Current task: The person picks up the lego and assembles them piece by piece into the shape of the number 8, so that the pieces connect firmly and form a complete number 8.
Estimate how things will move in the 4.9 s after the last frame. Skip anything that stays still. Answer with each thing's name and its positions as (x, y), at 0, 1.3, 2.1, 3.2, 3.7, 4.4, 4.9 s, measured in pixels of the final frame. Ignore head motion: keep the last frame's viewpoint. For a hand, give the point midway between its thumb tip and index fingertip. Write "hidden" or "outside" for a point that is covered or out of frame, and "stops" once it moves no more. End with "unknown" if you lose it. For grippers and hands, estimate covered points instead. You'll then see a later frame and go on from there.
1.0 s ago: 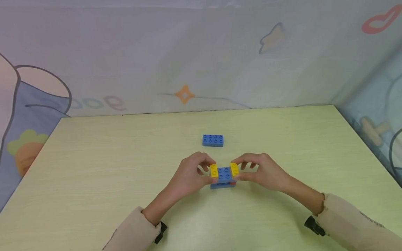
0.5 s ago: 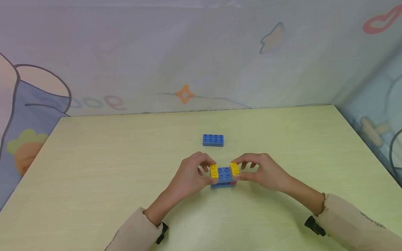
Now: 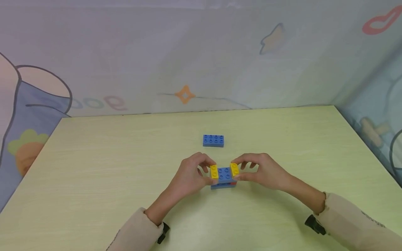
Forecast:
blue 2x4 lego brick: (214, 141) (214, 141) (227, 148) (232, 148) (230, 156) (225, 166) (224, 166)
right hand: (230, 169) (220, 145) (233, 148) (236, 147) (236, 154) (231, 163) (230, 163)

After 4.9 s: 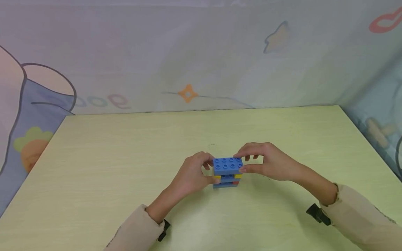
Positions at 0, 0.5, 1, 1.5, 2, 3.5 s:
blue 2x4 lego brick: (227, 165) (227, 165) (227, 166) (228, 167) (228, 168) (226, 153)
left hand: (216, 169) (217, 164) (217, 165) (217, 166) (217, 167) (214, 149)
right hand: (233, 163) (233, 163) (234, 164) (235, 164) (234, 166) (236, 150)

